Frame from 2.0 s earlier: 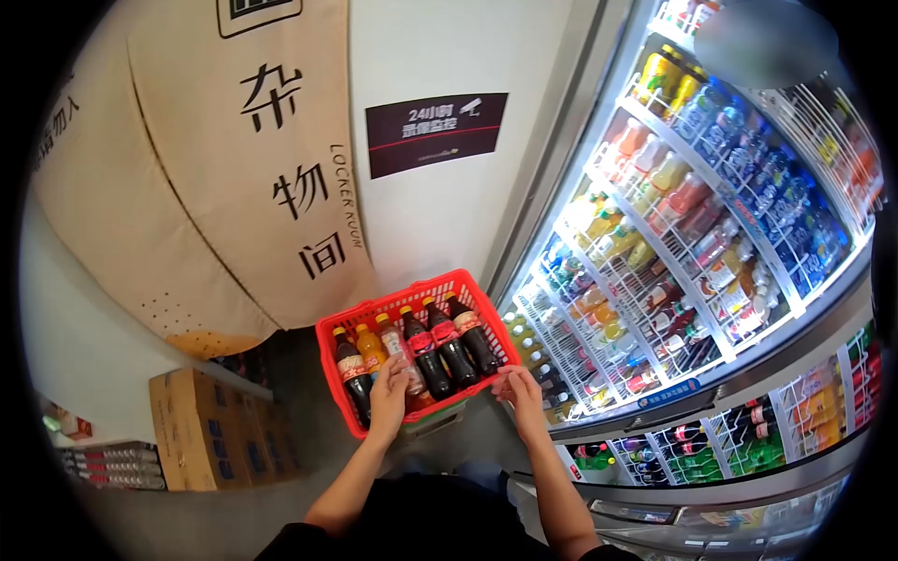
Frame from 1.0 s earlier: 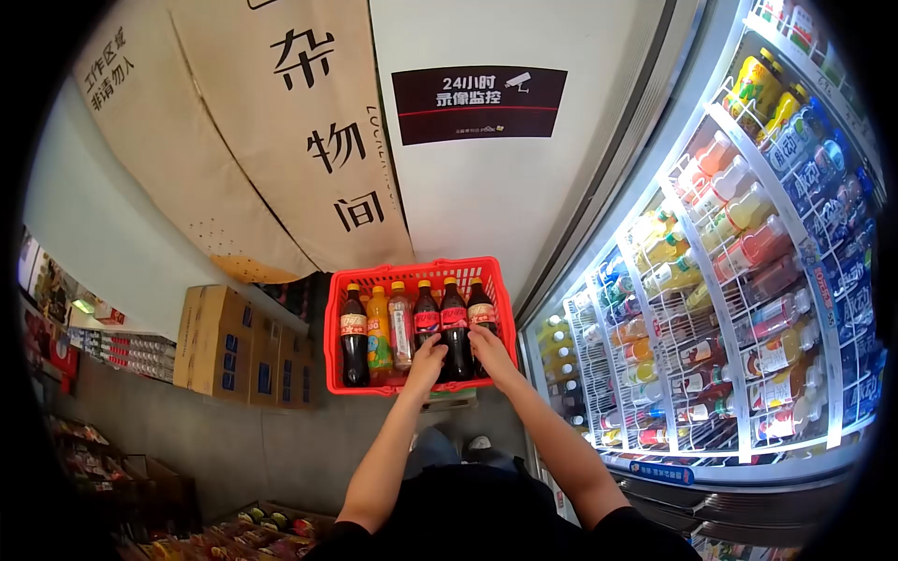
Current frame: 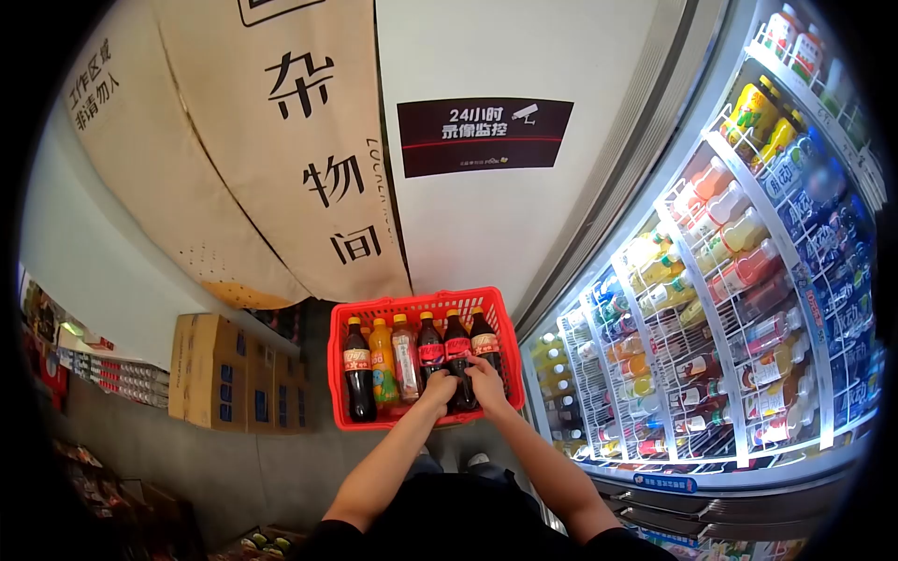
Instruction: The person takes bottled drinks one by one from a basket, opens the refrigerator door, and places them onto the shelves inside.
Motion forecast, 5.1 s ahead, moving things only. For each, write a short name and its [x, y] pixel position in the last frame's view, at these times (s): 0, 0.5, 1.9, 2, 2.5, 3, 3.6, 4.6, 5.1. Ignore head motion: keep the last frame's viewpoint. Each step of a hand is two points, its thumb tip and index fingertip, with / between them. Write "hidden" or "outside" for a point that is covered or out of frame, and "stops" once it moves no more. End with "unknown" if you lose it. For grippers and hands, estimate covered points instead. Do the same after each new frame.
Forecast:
red-label cola bottle: [457, 356] [458, 357] [437, 350] [442, 355] [488, 393] [543, 536] outside [579, 547] [594, 538]
left hand: [458, 377]/[459, 373] [461, 378]/[461, 375] [429, 392]/[426, 359] [428, 391]/[428, 360] [468, 415]/[476, 387] [518, 560]/[539, 536] outside outside/[583, 538] [566, 554]/[598, 531]
right hand: [468, 368]/[470, 358] [468, 359]/[464, 357] [435, 378]/[443, 361] [435, 379]/[446, 362] [471, 421]/[489, 399] [517, 552]/[549, 535] outside [691, 522]/[676, 523] [655, 550]/[636, 553]

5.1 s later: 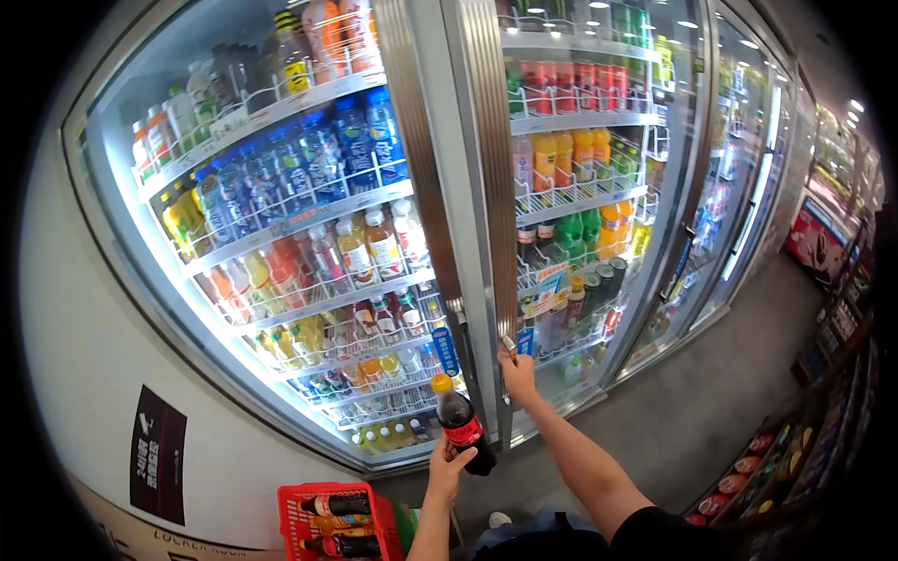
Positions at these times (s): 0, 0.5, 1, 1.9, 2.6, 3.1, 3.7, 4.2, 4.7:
red-label cola bottle: [462, 428] [507, 443] [548, 505] [709, 490] [602, 416] [553, 357] [545, 336] [528, 286] [531, 251]
glass refrigerator door: [578, 224] [604, 239] [642, 286] [751, 307] [753, 283] stops
left hand: [475, 452]/[458, 424] [522, 468]/[500, 438] [565, 526]/[546, 502] [709, 515]/[705, 484] [601, 433]/[594, 416] [553, 370]/[547, 359] [546, 348]/[543, 340] [530, 300]/[523, 289] [533, 262]/[518, 247]
right hand: [501, 353]/[507, 369] [528, 383]/[537, 404] [593, 436]/[609, 451] [759, 477]/[768, 471] [617, 426]/[610, 404] [567, 364]/[559, 349] [558, 342]/[556, 331] [540, 293]/[537, 282] [541, 262]/[541, 243]

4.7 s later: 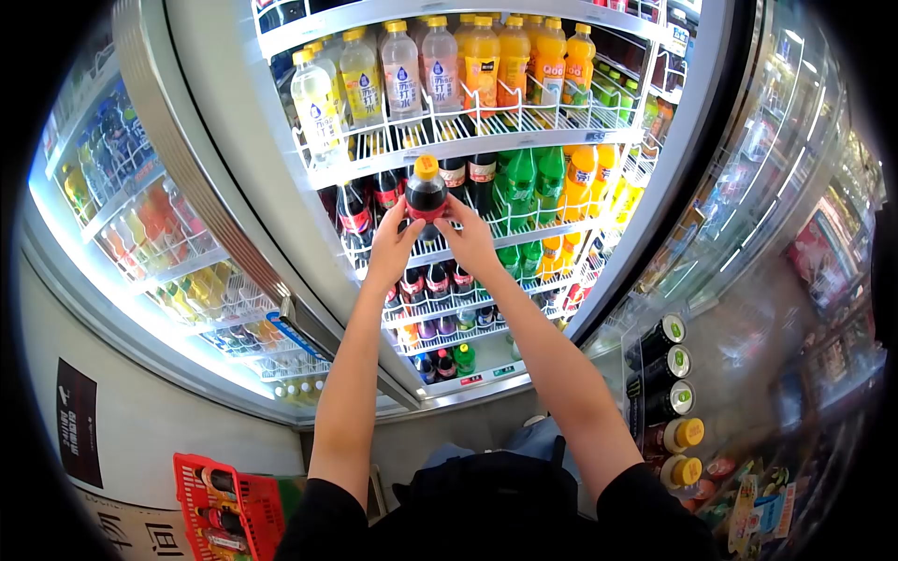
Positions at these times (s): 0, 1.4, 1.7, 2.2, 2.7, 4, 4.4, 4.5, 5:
left hand: [423, 223]/[408, 197] [424, 249]/[402, 231] [424, 311]/[411, 288] [364, 427]/[376, 403] [271, 548]/[275, 520] [166, 555]/[173, 537] outside/[208, 545] [201, 555]/[213, 540] [212, 546]/[223, 535]
right hand: [439, 223]/[445, 193] [430, 255]/[451, 218] [425, 326]/[441, 294] [480, 437]/[469, 421] [390, 496]/[385, 474] [172, 510]/[172, 507] [182, 512]/[181, 508] [184, 506]/[186, 501] [221, 527]/[227, 524]

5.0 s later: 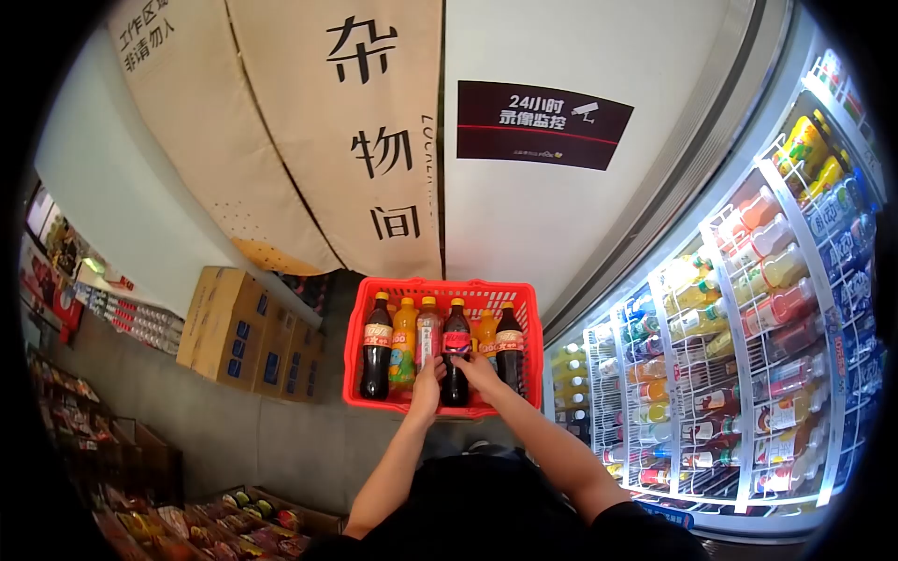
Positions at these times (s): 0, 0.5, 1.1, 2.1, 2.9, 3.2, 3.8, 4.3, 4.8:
red-label cola bottle: [456, 351] [458, 349] [468, 337] [518, 560] outside outside [584, 551] [605, 534] outside
left hand: [427, 356]/[441, 358] [435, 352]/[450, 357] [444, 340]/[447, 338] outside outside outside outside/[595, 545] [586, 550]/[611, 526] outside
right hand: [452, 358]/[454, 356] [450, 363]/[463, 354] [453, 356]/[479, 342] outside outside outside outside outside outside

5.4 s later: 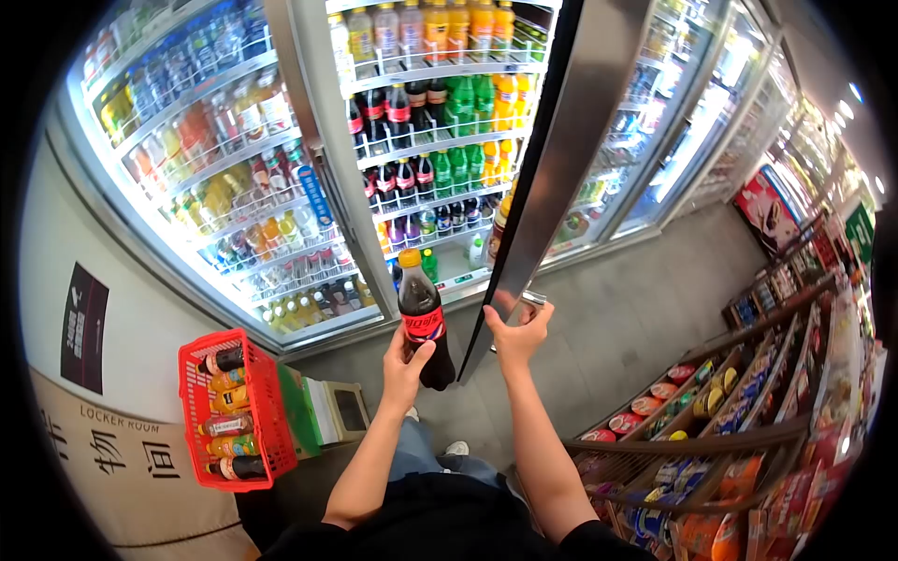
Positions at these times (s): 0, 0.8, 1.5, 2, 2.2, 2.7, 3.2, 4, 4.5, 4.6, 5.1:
red-label cola bottle: [424, 321] [452, 263] [406, 181] [433, 167] [425, 150] [390, 103] [384, 105] [383, 113] stops
glass refrigerator door: [561, 168] [654, 162] stops
left hand: [431, 343]/[415, 317] [451, 279]/[445, 257] [404, 186]/[402, 177] [428, 172]/[426, 165] [423, 158]/[417, 151] [393, 117]/[380, 103] [388, 115]/[377, 99] [379, 121]/[370, 114] [385, 140]/[376, 131] [385, 139]/[376, 129] [412, 168]/[412, 158]
right hand: [486, 306]/[530, 300] [461, 277]/[465, 255] [413, 188]/[417, 177] [437, 173]/[442, 165] [429, 156]/[435, 146] [399, 112]/[402, 95] [393, 112]/[396, 94] [387, 116]/[393, 115] [395, 118]/[401, 119] [401, 122]/[405, 125] [436, 164]/[429, 169]

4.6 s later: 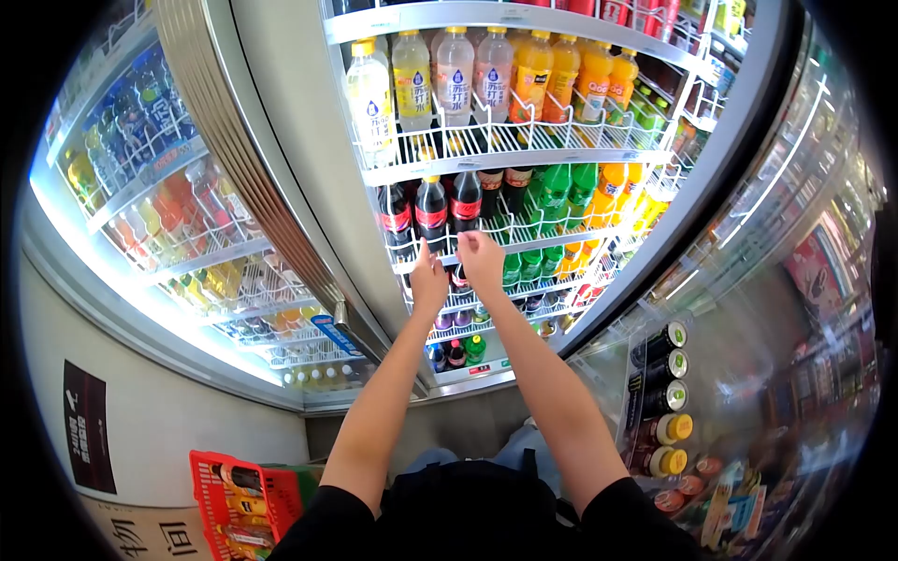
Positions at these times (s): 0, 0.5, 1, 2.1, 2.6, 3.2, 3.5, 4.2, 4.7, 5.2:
beige-label cola bottle: [237, 477] [237, 477] [237, 477] [237, 477] [238, 478] [232, 486] [236, 488] [218, 507] [248, 490] [349, 475]
left hand: [434, 259]/[420, 238] [476, 339]/[475, 317] [361, 459]/[356, 438] [218, 557]/[212, 548] [246, 506]/[243, 501] [230, 500]/[238, 491] [233, 502]/[244, 495] [228, 531]/[221, 526] [247, 523]/[243, 504] [351, 511]/[344, 482]
right hand: [460, 236]/[464, 239] [513, 340]/[500, 339] [428, 418]/[419, 438] [205, 504]/[213, 513] [235, 485]/[235, 468] [229, 495]/[221, 482] [232, 496]/[229, 483] [213, 525]/[210, 507] [243, 519]/[234, 490] [350, 510]/[342, 471]

